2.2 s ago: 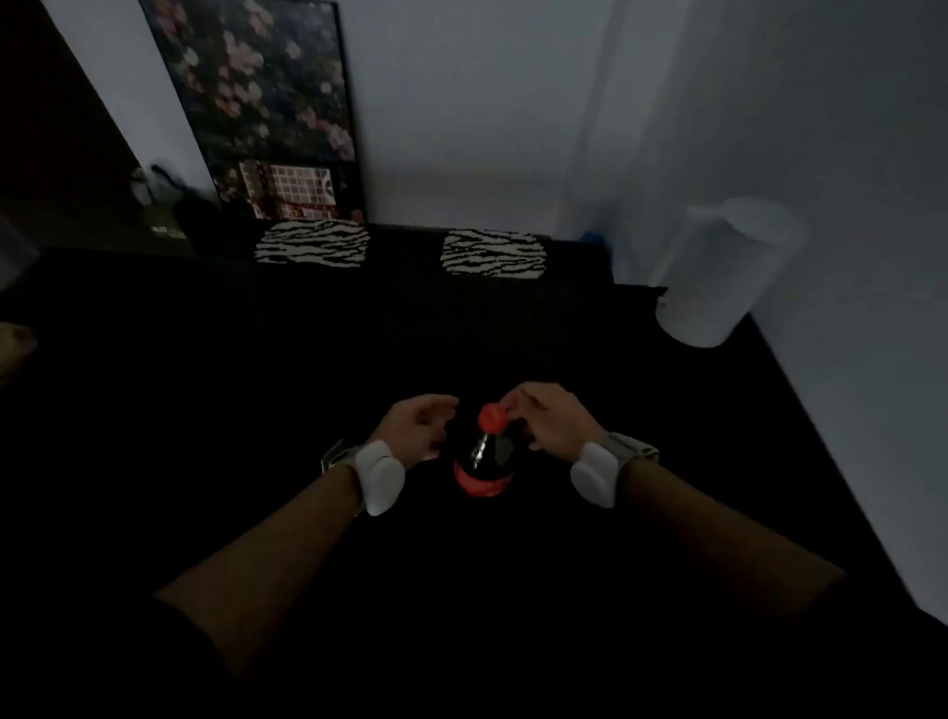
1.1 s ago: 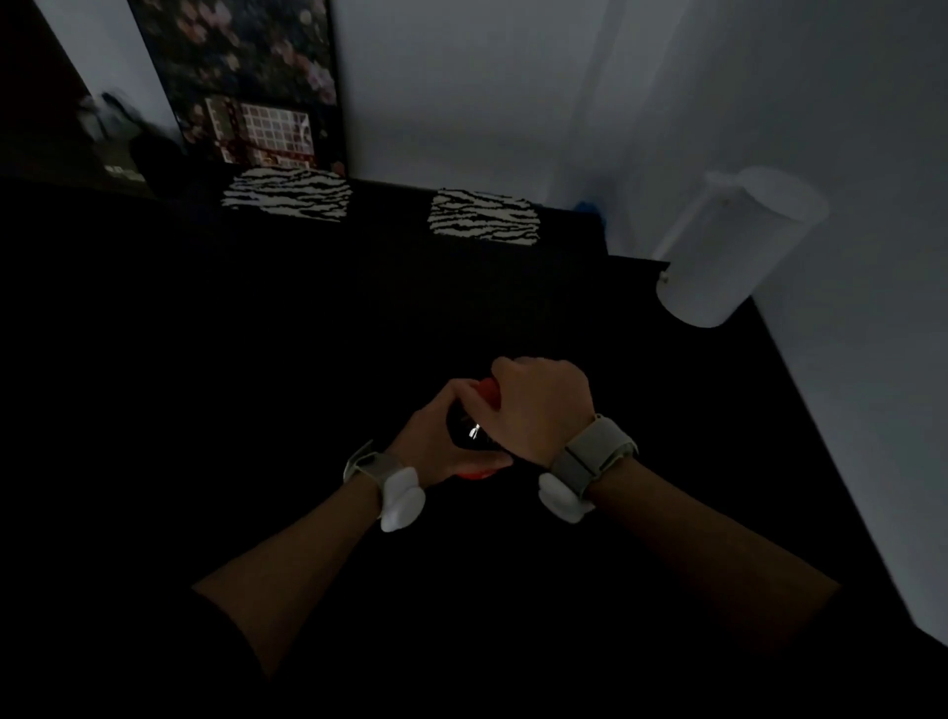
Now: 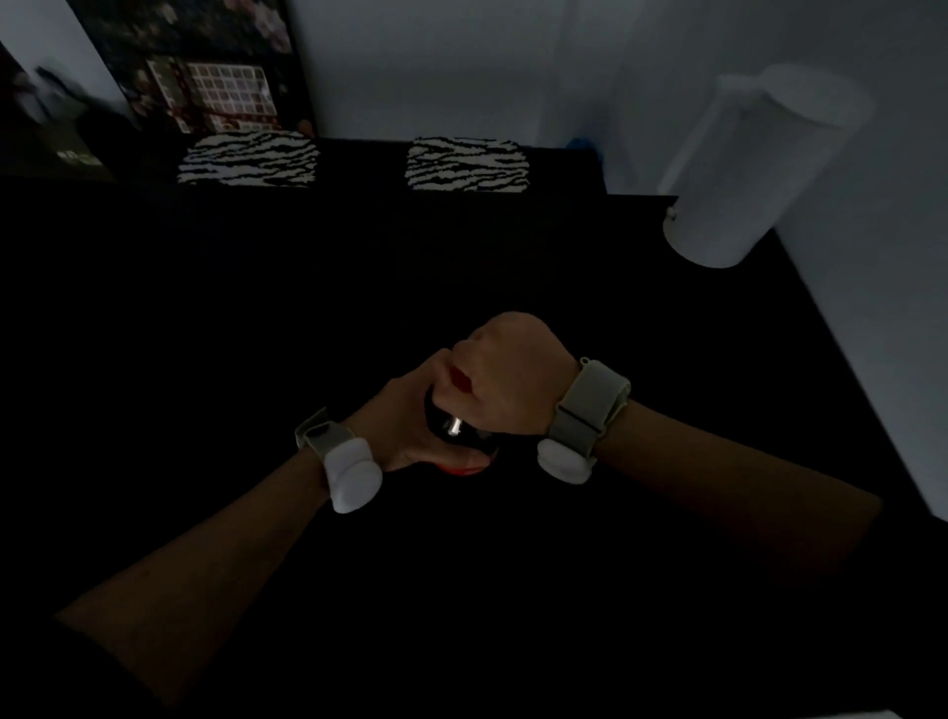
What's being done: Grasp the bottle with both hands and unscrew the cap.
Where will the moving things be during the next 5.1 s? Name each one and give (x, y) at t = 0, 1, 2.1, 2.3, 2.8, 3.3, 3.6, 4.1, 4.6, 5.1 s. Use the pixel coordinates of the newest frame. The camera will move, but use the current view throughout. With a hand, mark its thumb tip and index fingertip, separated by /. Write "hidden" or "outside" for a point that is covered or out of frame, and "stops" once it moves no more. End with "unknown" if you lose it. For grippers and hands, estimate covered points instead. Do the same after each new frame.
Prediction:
red bottle cap: (461, 379) (469, 384) (470, 380) (471, 385) (472, 393) (480, 391) (487, 388) (479, 394) (482, 389) (481, 400)
left hand: (485, 459)/(482, 377) (478, 459)/(471, 380) (502, 448)/(462, 377) (499, 456)/(465, 394) (477, 457)/(475, 389) (502, 463)/(469, 389) (512, 463)/(475, 388) (501, 465)/(482, 392) (501, 469)/(483, 388) (494, 472)/(491, 388)
right hand: (432, 373)/(482, 390) (432, 384)/(492, 397) (429, 375)/(495, 405) (434, 381)/(500, 406) (433, 403)/(490, 398) (434, 388)/(513, 407) (441, 392)/(507, 407) (450, 413)/(493, 393) (446, 389)/(504, 396) (450, 413)/(481, 385)

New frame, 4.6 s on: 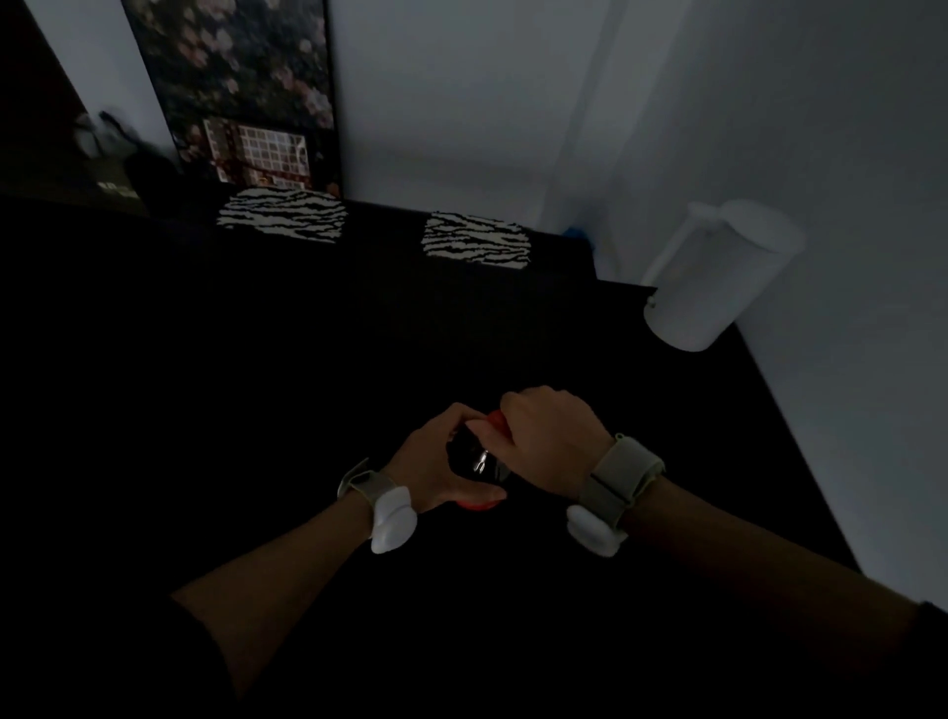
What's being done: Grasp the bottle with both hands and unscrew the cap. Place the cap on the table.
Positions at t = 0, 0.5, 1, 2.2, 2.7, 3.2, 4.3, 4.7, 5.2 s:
cola bottle with red label: (478, 465) (480, 471) (478, 474) (477, 469) (475, 470) (478, 470) (472, 457) (463, 445) (453, 440)
red bottle cap: (498, 422) (498, 434) (499, 432) (504, 431) (504, 433) (503, 429) (558, 435) (548, 473) (529, 500)
left hand: (504, 494)/(495, 425) (498, 496)/(501, 426) (504, 504)/(490, 434) (498, 499)/(486, 425) (492, 497)/(496, 421) (495, 494)/(499, 443) (490, 483)/(479, 415) (474, 472)/(469, 403) (465, 493)/(450, 424)
right hand: (470, 419)/(514, 430) (473, 438)/(496, 421) (466, 422)/(515, 439) (479, 439)/(481, 406) (475, 447)/(471, 385) (469, 429)/(498, 405) (538, 443)/(534, 423) (532, 482)/(536, 468) (522, 503)/(523, 487)

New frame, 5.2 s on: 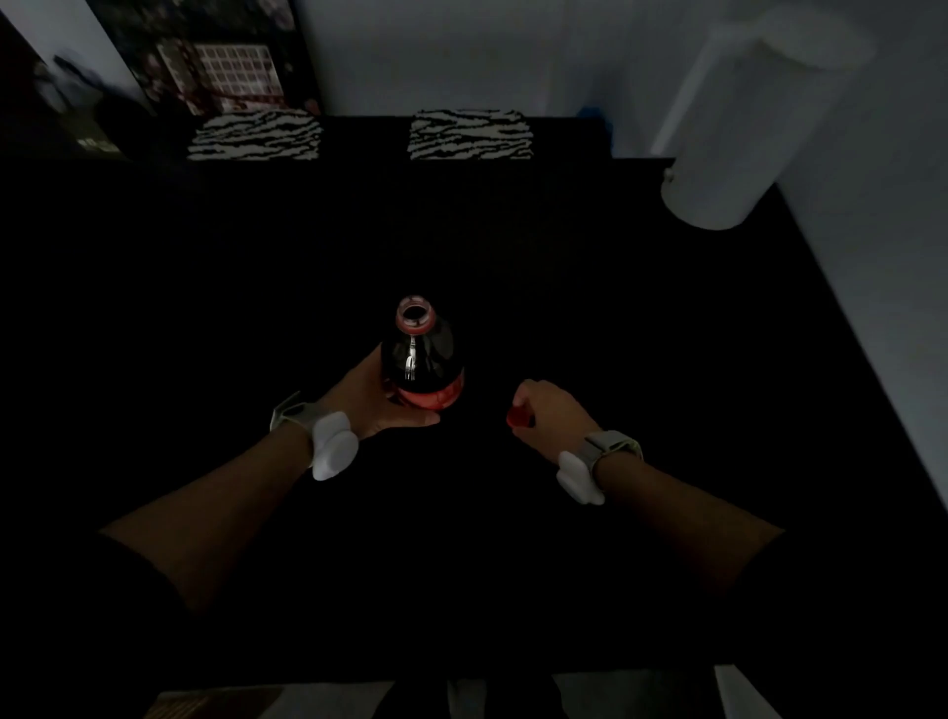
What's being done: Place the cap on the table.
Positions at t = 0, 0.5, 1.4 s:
left hand: (438, 415)/(423, 343) (432, 419)/(411, 342) (375, 382)/(396, 329)
right hand: (517, 419)/(517, 403) (514, 417)/(518, 392) (522, 329)/(526, 309)

